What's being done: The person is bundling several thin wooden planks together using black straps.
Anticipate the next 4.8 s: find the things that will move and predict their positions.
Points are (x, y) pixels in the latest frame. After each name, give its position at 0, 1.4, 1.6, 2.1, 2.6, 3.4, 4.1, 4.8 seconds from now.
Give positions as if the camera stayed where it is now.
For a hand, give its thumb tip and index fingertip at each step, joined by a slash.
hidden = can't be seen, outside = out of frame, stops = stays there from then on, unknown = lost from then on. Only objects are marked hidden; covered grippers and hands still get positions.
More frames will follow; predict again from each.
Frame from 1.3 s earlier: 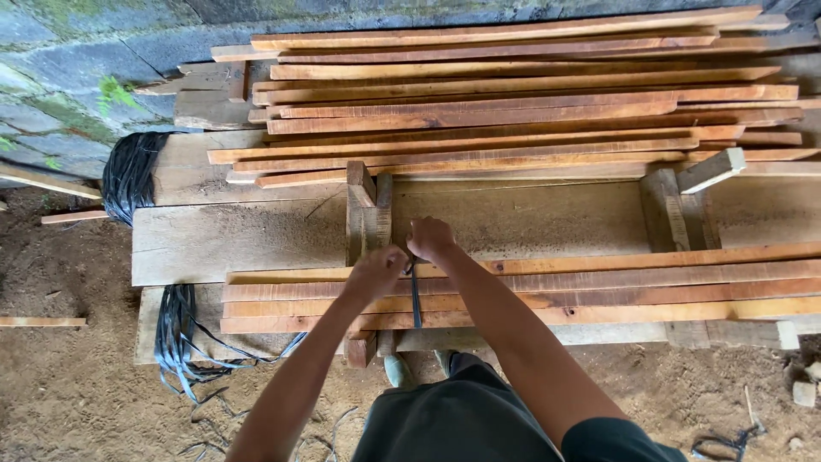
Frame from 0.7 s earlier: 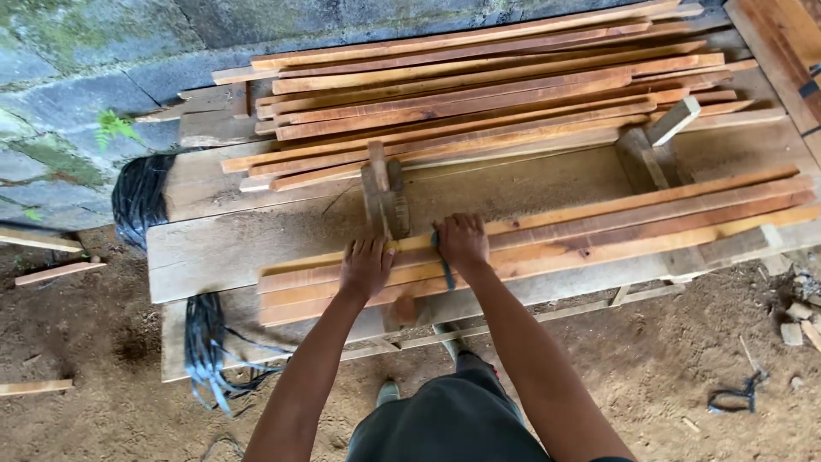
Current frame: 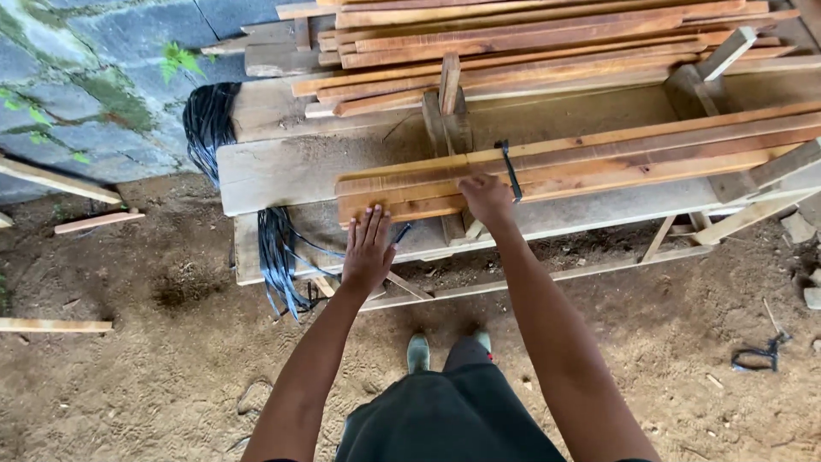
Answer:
bundle of thin wooden planks: (590, 163) (615, 168) stops
black strap: (331, 252) (399, 254) (430, 256) (583, 257) (688, 194) (716, 126) (766, 94) (707, 99)
left hand: (394, 245)/(389, 212) (419, 262)/(428, 249) (455, 264)/(466, 254) (605, 257)/(612, 245) (570, 214)/(582, 199) (662, 140)/(659, 134) (717, 113)/(721, 102) (695, 196)/(685, 137)
right hand: (455, 186)/(465, 185) (471, 200)/(475, 187) (522, 219)/(511, 211) (648, 264)/(649, 273) (753, 194)/(754, 195) (732, 141)/(727, 138) (771, 106)/(760, 103) (713, 114)/(704, 121)

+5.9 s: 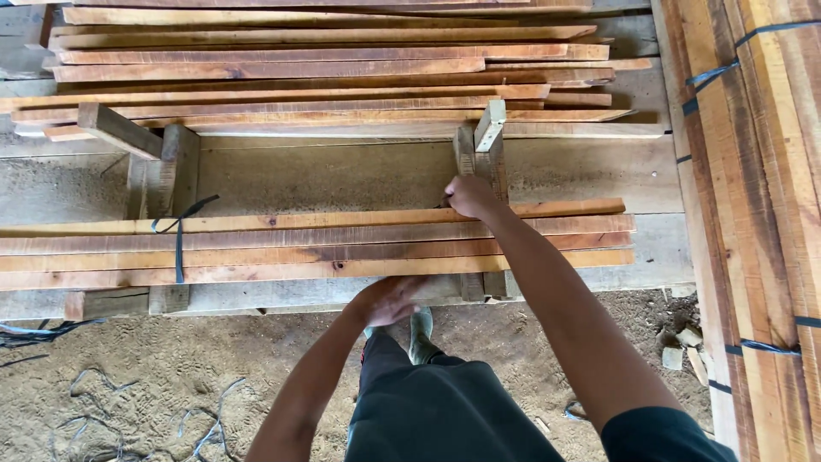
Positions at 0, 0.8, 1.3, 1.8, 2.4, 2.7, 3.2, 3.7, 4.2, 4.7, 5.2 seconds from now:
black strap: (448, 196) (447, 195) (432, 288) (452, 261) (454, 281) (443, 247) (445, 247) (441, 236) (436, 227) (440, 239) (436, 238)
left hand: (422, 286)/(423, 279) (417, 284)/(419, 273) (424, 302)/(433, 288) (442, 311)/(451, 304) (455, 272)/(466, 265) (445, 222)/(451, 212) (441, 219)/(448, 204) (435, 192)/(433, 188) (436, 198)/(432, 199) (446, 215)/(443, 209) (437, 200)/(443, 209)
right hand: (450, 196)/(449, 199) (449, 198)/(454, 203) (452, 232)/(449, 231) (459, 308)/(458, 290) (460, 223)/(454, 221) (463, 194)/(454, 191) (463, 205)/(462, 201) (452, 193)/(453, 187) (452, 196)/(447, 190) (461, 188)/(459, 193) (453, 198)/(462, 215)

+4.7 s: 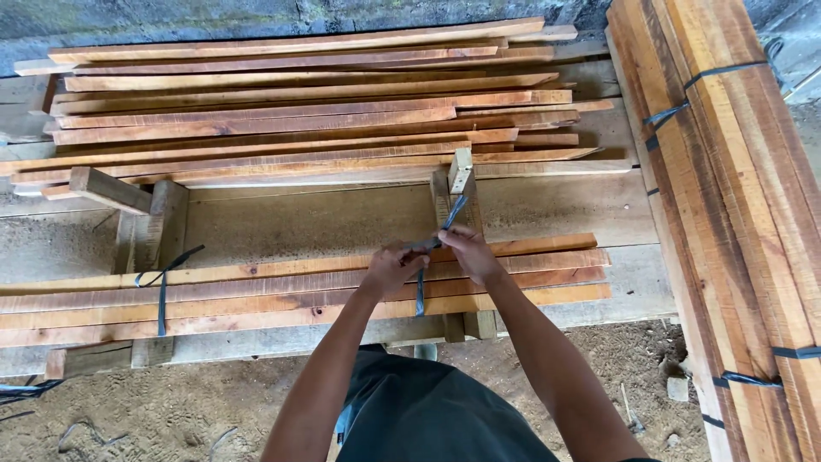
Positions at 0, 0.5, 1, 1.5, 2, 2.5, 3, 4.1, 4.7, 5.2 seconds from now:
black strap: (421, 282) (416, 282) (421, 274) (427, 271) (426, 267) (425, 274) (427, 272) (429, 264) (433, 276) (433, 285)
left hand: (425, 258)/(424, 252) (417, 244)/(423, 252) (415, 232)/(414, 234) (428, 228)/(434, 238) (423, 229)/(423, 239) (413, 241)/(413, 246) (419, 237)/(416, 242) (421, 205)/(425, 213) (422, 229)/(432, 241) (420, 251)/(430, 262)
right hand: (438, 232)/(437, 237) (429, 243)/(438, 260) (432, 240)/(426, 236) (430, 218)/(435, 223) (427, 226)/(432, 230) (430, 216)/(432, 226) (429, 226)/(431, 225) (445, 200)/(438, 209) (429, 196)/(436, 206) (417, 198)/(422, 217)

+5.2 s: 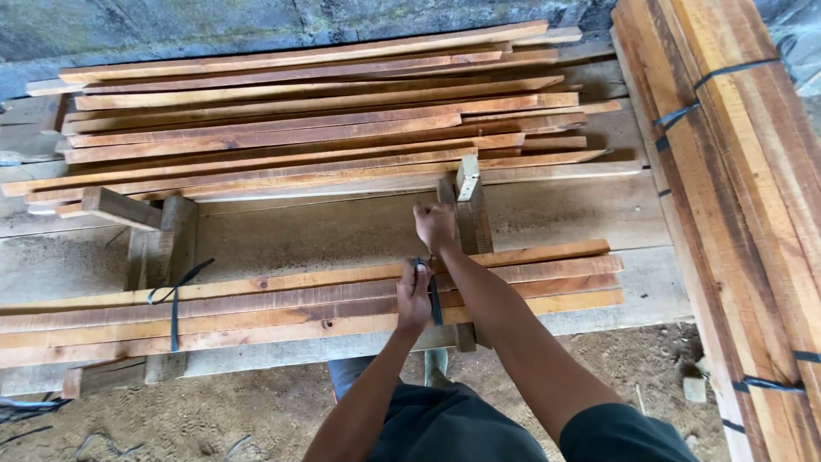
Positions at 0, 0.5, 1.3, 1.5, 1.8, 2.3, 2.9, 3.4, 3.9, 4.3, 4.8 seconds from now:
black strap: (434, 295) (431, 295) (429, 304) (424, 302) (424, 301) (422, 301) (423, 302) (422, 300) (421, 303) stops
left hand: (419, 262)/(429, 273) (425, 269)/(435, 275) (420, 272)/(428, 283) (409, 273)/(419, 283) (412, 267)/(419, 278) (408, 261)/(415, 274) (409, 267)/(417, 279) (403, 261)/(409, 272) (401, 264)/(412, 269) (405, 254)/(404, 270) (402, 272)/(408, 288)
right hand: (417, 206)/(422, 226) (398, 225)/(408, 234) (399, 218)/(410, 231) (394, 221)/(405, 232) (394, 220)/(402, 232) (399, 217)/(408, 229) (394, 221)/(405, 231) (401, 212)/(408, 224) (392, 222)/(404, 234) (394, 218)/(406, 231) (398, 218)/(406, 231)

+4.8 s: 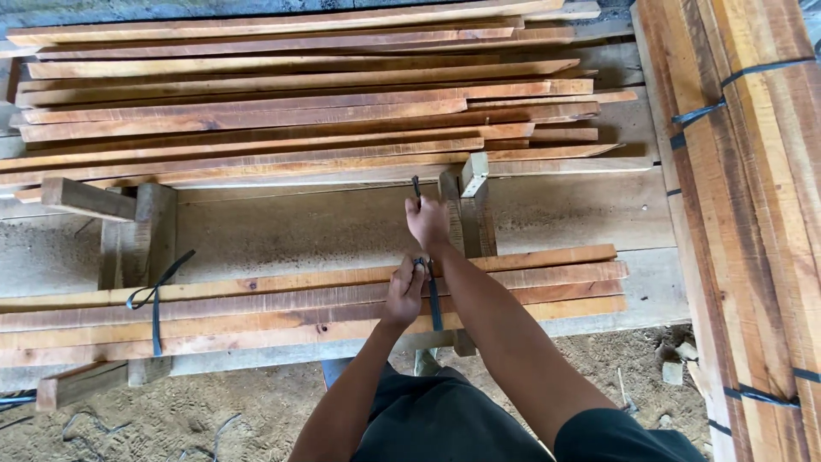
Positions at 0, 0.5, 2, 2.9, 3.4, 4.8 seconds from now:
left hand: (420, 264)/(426, 281) (415, 254)/(423, 266) (419, 233)/(428, 249) (438, 242)/(441, 257) (443, 259)/(436, 251) (441, 267)/(425, 258)
right hand: (411, 201)/(418, 215) (400, 201)/(408, 216) (450, 281)/(439, 267) (472, 251)/(469, 260) (417, 218)/(419, 225) (445, 273)/(447, 273)

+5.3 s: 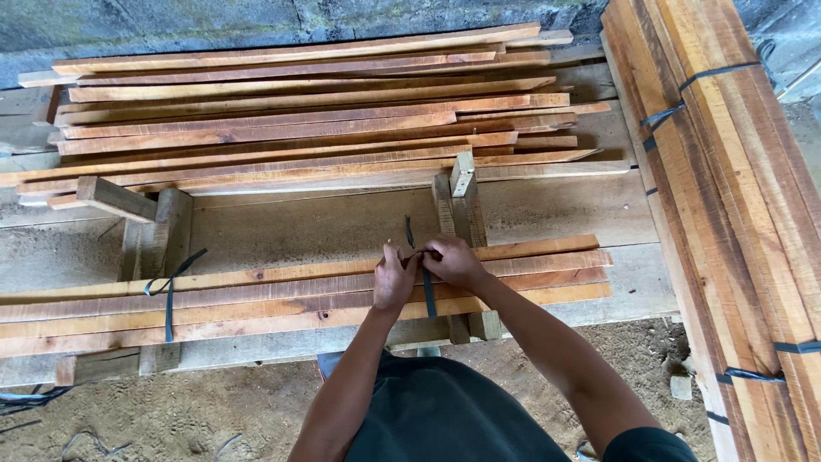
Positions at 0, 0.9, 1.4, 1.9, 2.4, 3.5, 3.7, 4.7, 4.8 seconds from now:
left hand: (420, 255)/(402, 257) (425, 256)/(417, 249) (418, 251)/(410, 256) (416, 257)/(411, 260) (420, 256)/(412, 262) (421, 253)/(417, 262) (417, 255)/(413, 267) (362, 258)/(357, 259) (363, 260)/(356, 262)
right hand: (424, 253)/(429, 253) (421, 245)/(426, 256) (423, 245)/(424, 246) (428, 236)/(431, 237) (428, 232)/(430, 230) (419, 209)/(423, 221) (412, 207)/(418, 224) (403, 247)/(413, 249) (403, 250)/(412, 253)

